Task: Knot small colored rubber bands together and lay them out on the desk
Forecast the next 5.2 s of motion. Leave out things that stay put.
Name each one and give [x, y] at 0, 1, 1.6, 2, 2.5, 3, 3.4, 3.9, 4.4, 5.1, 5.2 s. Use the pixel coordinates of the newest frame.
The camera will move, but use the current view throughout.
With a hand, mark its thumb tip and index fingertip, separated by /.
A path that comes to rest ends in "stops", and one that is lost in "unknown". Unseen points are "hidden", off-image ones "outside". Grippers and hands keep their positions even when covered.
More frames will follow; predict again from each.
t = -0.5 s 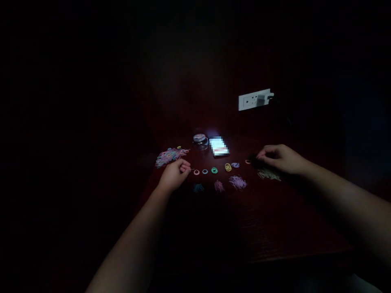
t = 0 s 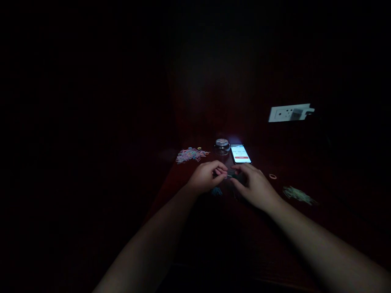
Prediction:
light green rubber band: [230, 174] [234, 175] [234, 177] [234, 177] [234, 177] [234, 178] [234, 177] [255, 172] [295, 182] hidden hidden
left hand: [226, 175]/[227, 171] [230, 177]/[230, 174] [231, 178]/[232, 178] [229, 179]/[231, 179] [229, 179]/[231, 180] [230, 179]/[231, 180] [229, 179]/[231, 179] [227, 178]/[229, 178] [225, 177]/[225, 177] stops
right hand: [233, 177]/[231, 168] [239, 176]/[237, 179] [238, 177]/[237, 180] [239, 178]/[237, 180] [238, 177]/[238, 181] [238, 177]/[238, 181] [238, 177]/[238, 180] [260, 171]/[260, 174] [297, 181]/[298, 183] [284, 190]/[287, 185] [280, 190]/[283, 182]

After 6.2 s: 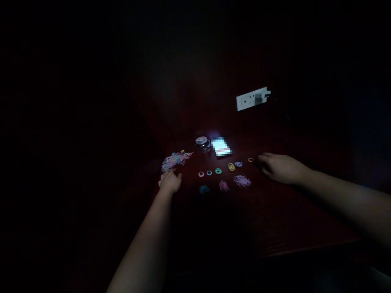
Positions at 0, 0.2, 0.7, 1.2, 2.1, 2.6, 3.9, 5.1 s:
pink rubber band: hidden hidden hidden hidden [204, 167] [220, 171] [222, 173] [221, 176]
left hand: [181, 173]/[176, 170] [181, 173]/[177, 170] [189, 170]/[186, 165] [185, 170]/[184, 165] [199, 169]/[198, 165] [216, 173]/[215, 171] [219, 175]/[219, 176] [218, 178]/[218, 177]
right hand: [262, 168]/[259, 165] [261, 167]/[259, 165] [271, 146]/[271, 153] [282, 139]/[279, 145] [245, 166]/[242, 161] [225, 172]/[226, 175] [228, 173]/[228, 174] [228, 179]/[226, 179]

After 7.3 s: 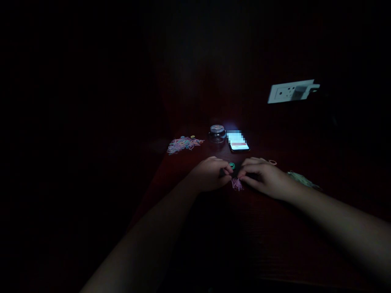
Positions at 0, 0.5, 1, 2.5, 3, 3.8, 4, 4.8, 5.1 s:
light green rubber band: hidden hidden hidden hidden hidden [199, 152] [217, 153] [240, 170] [240, 169]
left hand: [230, 178]/[233, 174] [232, 184]/[235, 175] [234, 188]/[234, 178] [224, 171]/[226, 167] [203, 157]/[195, 151] [200, 154]/[198, 151] [214, 156]/[213, 155] [233, 170]/[234, 169] [234, 170]/[235, 169]
right hand: [241, 177]/[238, 180] [243, 177]/[240, 179] [243, 182]/[238, 182] [242, 183]/[240, 184] [242, 181]/[239, 184] [242, 175]/[239, 175] [242, 173]/[240, 172] [246, 175]/[242, 170] [245, 173]/[245, 172]

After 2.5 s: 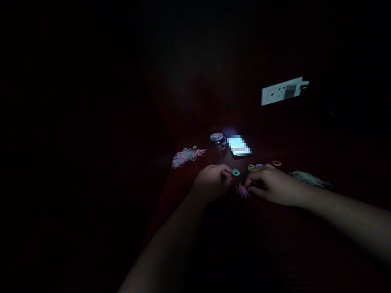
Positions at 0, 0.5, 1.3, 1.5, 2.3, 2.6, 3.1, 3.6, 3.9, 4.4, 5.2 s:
light green rubber band: hidden hidden [202, 162] [219, 162] [243, 177] [244, 176] [244, 177] stops
left hand: [228, 179]/[230, 174] [207, 167]/[198, 162] [203, 165]/[200, 161] [216, 166]/[215, 165] [237, 177]/[238, 176] [238, 177]/[238, 176] [239, 177]/[239, 176] [241, 180]/[241, 174] [242, 181]/[243, 178] stops
right hand: [249, 189]/[246, 191] [248, 187]/[245, 190] [247, 181]/[244, 181] [247, 179]/[244, 179] [250, 181]/[245, 177] [249, 179]/[249, 178] [249, 180]/[250, 181] [248, 178]/[251, 182] [247, 179]/[250, 183] [247, 181]/[249, 184] [248, 181]/[249, 181]

